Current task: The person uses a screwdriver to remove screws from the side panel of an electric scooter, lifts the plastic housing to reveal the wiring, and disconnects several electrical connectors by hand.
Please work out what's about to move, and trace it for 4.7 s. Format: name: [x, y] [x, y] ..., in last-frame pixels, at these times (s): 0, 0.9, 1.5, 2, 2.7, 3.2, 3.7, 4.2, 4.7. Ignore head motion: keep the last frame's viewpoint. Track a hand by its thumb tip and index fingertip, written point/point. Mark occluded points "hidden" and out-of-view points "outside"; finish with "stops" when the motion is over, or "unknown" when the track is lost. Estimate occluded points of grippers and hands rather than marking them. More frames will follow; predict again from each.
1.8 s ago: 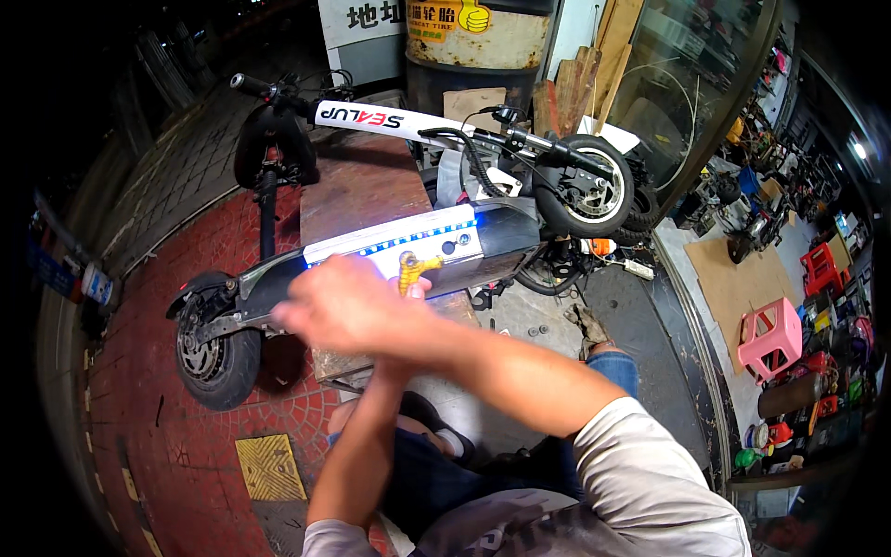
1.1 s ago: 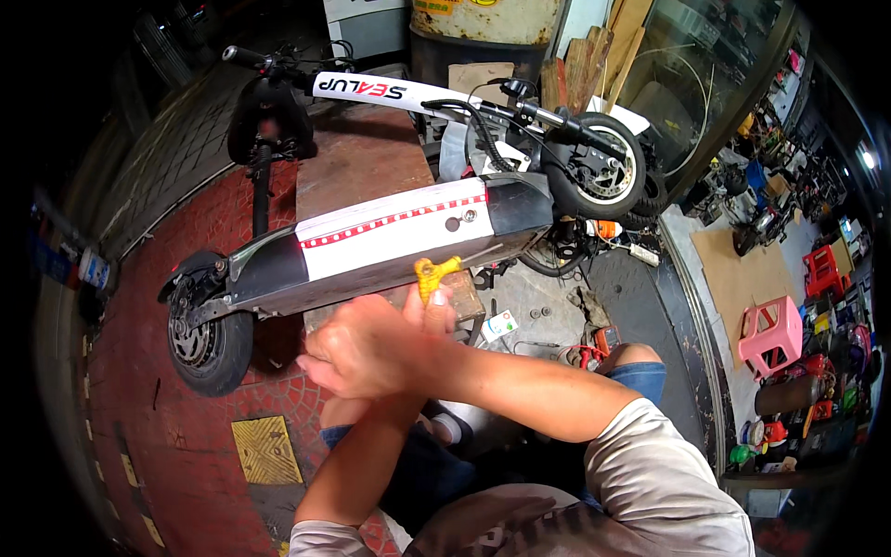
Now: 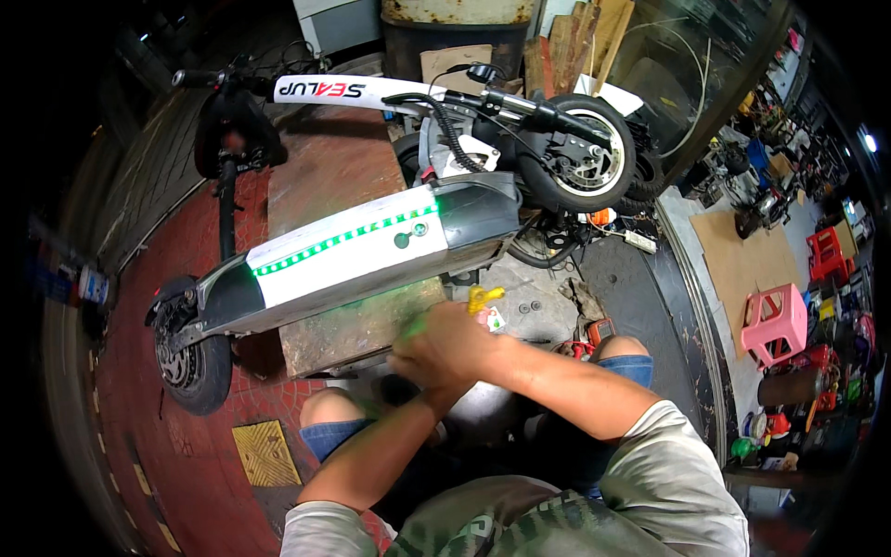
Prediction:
yellow Y-shaped hand tool: [480, 298] [435, 281] [390, 285] [350, 266] [381, 286] [360, 271] [362, 270] [459, 315] [465, 367]
left hand: [470, 323]/[476, 316] [428, 304]/[443, 302] [417, 301]/[426, 312] [348, 279]/[359, 297] [380, 299]/[388, 313] [362, 288]/[373, 299] [365, 292]/[370, 277] [462, 328]/[464, 309] [435, 249]/[427, 181]
right hand: [398, 364]/[418, 358] [373, 341]/[391, 336] [374, 363]/[392, 354] [309, 438]/[333, 414] [239, 378]/[256, 364] [268, 322]/[290, 314] [272, 331]/[294, 325] [433, 314]/[457, 285] [476, 348]/[476, 354]

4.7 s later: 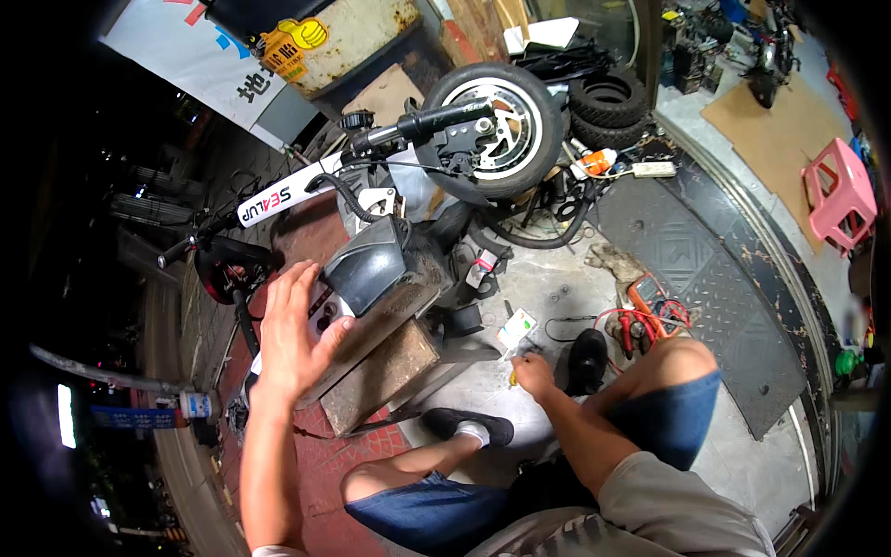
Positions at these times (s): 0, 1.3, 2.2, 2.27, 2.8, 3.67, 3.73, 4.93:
black plastic scooter housing: [384, 265] [397, 266] [394, 258] [393, 261] [389, 249] [388, 247] [386, 250] [397, 228]
left hand: [352, 320]/[319, 270] [362, 343]/[333, 287] [354, 313]/[323, 273] [354, 311]/[323, 273] [337, 280]/[324, 255] [342, 263]/[333, 239] [341, 258]/[333, 238] [344, 248]/[339, 249]
right hand: [514, 356]/[522, 360] [436, 270]/[415, 281] [463, 278]/[438, 289] [467, 270]/[436, 288] [478, 284]/[443, 321] [495, 273]/[447, 311] [494, 274]/[445, 313] [513, 249]/[469, 290]

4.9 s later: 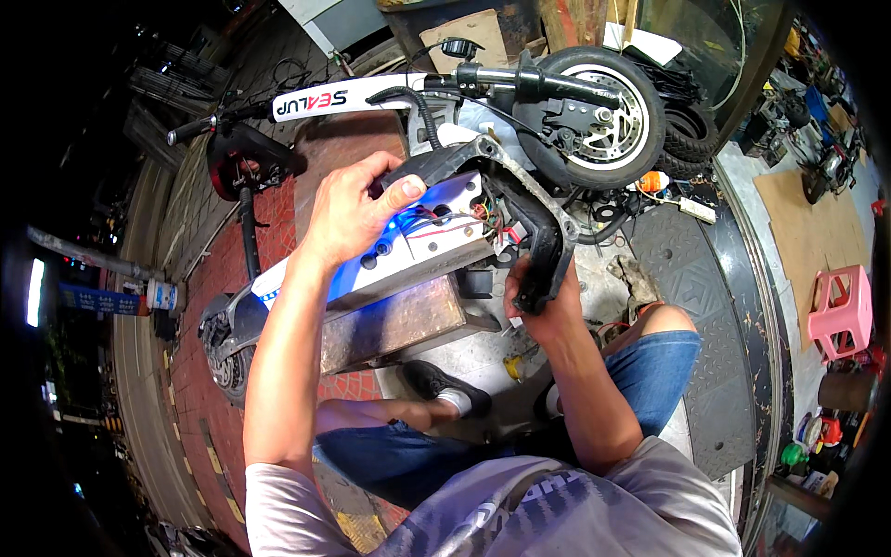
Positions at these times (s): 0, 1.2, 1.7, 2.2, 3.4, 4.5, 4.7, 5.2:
black plastic scooter housing: [505, 188] [503, 166] [511, 173] [508, 183] [499, 181] [498, 181] [500, 177] [482, 198]
wire bundle with black connectors: [490, 219] [490, 219] [490, 219] [499, 217] [498, 221] [500, 224] [500, 222] [539, 185]
left hand: [422, 184]/[401, 180] [385, 123]/[394, 173] [409, 158]/[404, 166] [406, 153]/[385, 183] [396, 156]/[394, 168] [400, 158]/[400, 160] [406, 155]/[407, 156] [383, 160]/[391, 171]
right hand: [575, 243]/[520, 267] [576, 209]/[520, 236] [590, 215]/[536, 254] [523, 244]/[514, 224] [505, 244]/[506, 232] [529, 206]/[515, 212] [539, 203]/[515, 210] [541, 207]/[539, 190]

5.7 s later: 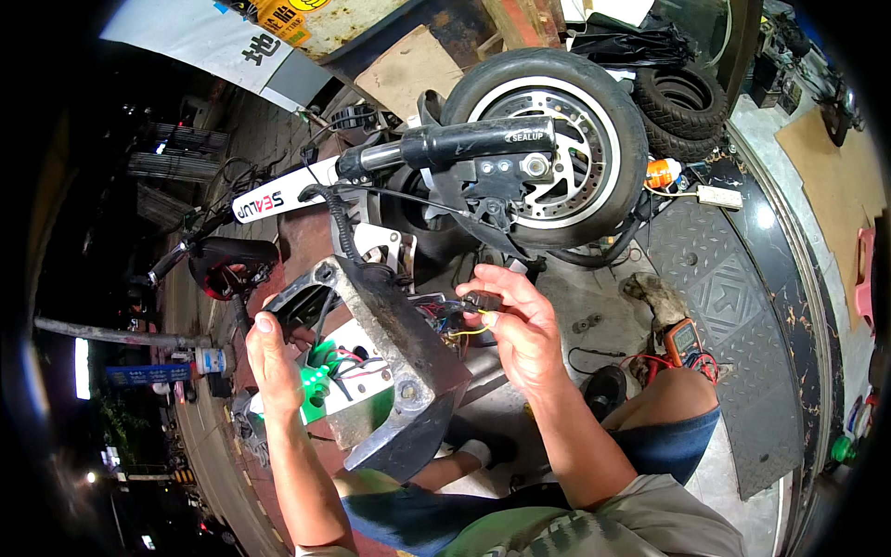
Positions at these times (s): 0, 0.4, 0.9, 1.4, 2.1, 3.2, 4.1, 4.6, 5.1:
left hand: [257, 312]/[296, 314] [258, 310]/[295, 319] [259, 313]/[294, 319] [255, 314]/[299, 309] [267, 317]/[304, 305] [267, 315]/[308, 328] [267, 316]/[306, 303] stops
right hand: [488, 315]/[479, 275] [487, 322]/[472, 287] [486, 319]/[471, 285] [487, 302]/[469, 291] [490, 300]/[472, 303] [487, 304]/[476, 308] [477, 310]/[475, 279] [486, 303]/[471, 288] [495, 301]/[467, 295]

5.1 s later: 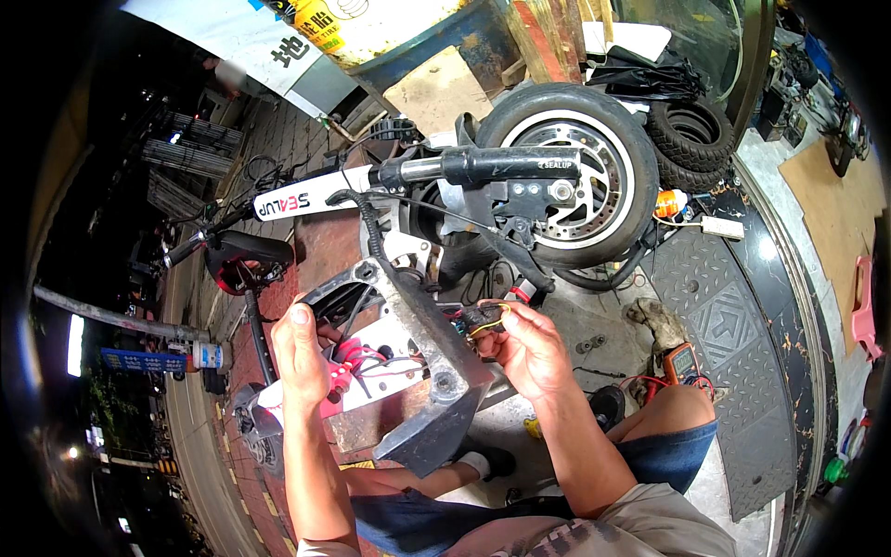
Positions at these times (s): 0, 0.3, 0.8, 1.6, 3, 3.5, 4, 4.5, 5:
black plastic scooter housing: [415, 343] [417, 336] [417, 335] [415, 340] [424, 351] [374, 359] [366, 352] [386, 353] [379, 331]
wire bundle with black connectors: [479, 320] [481, 320] [478, 321] [477, 322] [440, 352] [440, 352] [440, 352] [440, 352] [442, 336]
left hand: [297, 307]/[330, 304] [302, 304]/[333, 307] [305, 309]/[336, 313] [298, 306]/[334, 320] [350, 346]/[336, 305] [342, 304]/[345, 298] [344, 297]/[351, 304] [324, 295]/[334, 315] [322, 302]/[329, 325]
right hand: [511, 313]/[485, 306] [512, 309]/[488, 304] [509, 312]/[487, 300] [510, 315]/[484, 307] [513, 337]/[509, 317] [534, 342]/[503, 311] [545, 322]/[504, 314] [487, 305]/[476, 287] [486, 330]/[469, 314]

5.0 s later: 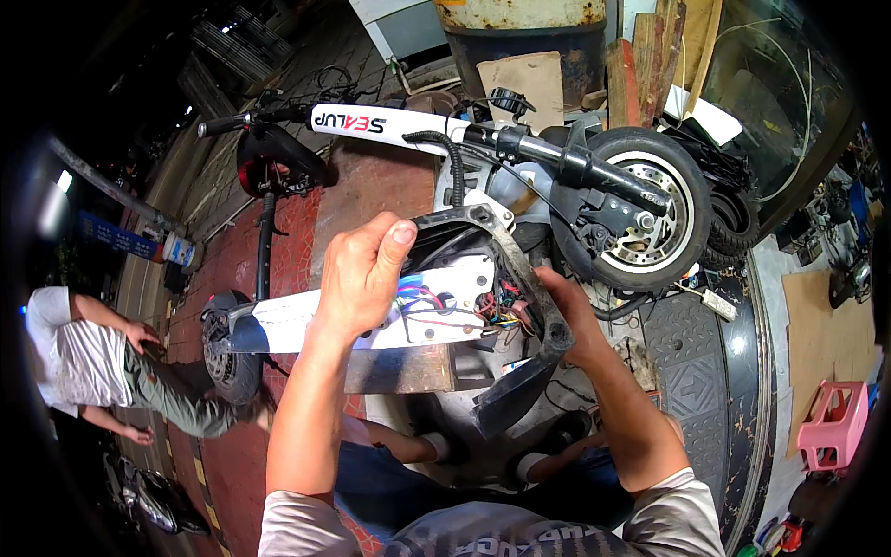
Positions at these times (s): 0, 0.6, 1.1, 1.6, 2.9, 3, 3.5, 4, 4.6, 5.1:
black plastic scooter housing: [512, 272] [507, 271] [526, 304] [470, 316] [501, 309] stops
wire bundle with black connectors: [507, 302] [511, 303] [547, 303] [546, 303] [528, 298] [527, 299] [529, 297] [549, 303] [556, 302] [556, 296]
left hand: [412, 225]/[390, 253] [412, 224]/[392, 252] [410, 276]/[404, 237] [441, 415]/[449, 418] [509, 318]/[510, 304] [509, 319]/[509, 305] [513, 314]/[516, 304] [520, 302]/[534, 290] [540, 313]/[539, 302] [529, 313]/[528, 294]
right hand: [524, 312]/[519, 292] [542, 292]/[545, 282] [535, 310]/[537, 292] [537, 320]/[526, 301] [545, 307]/[534, 296] [545, 308]/[534, 298] [547, 307]/[537, 296] [564, 314]/[548, 285] [555, 323]/[551, 295] [565, 311]/[554, 284]

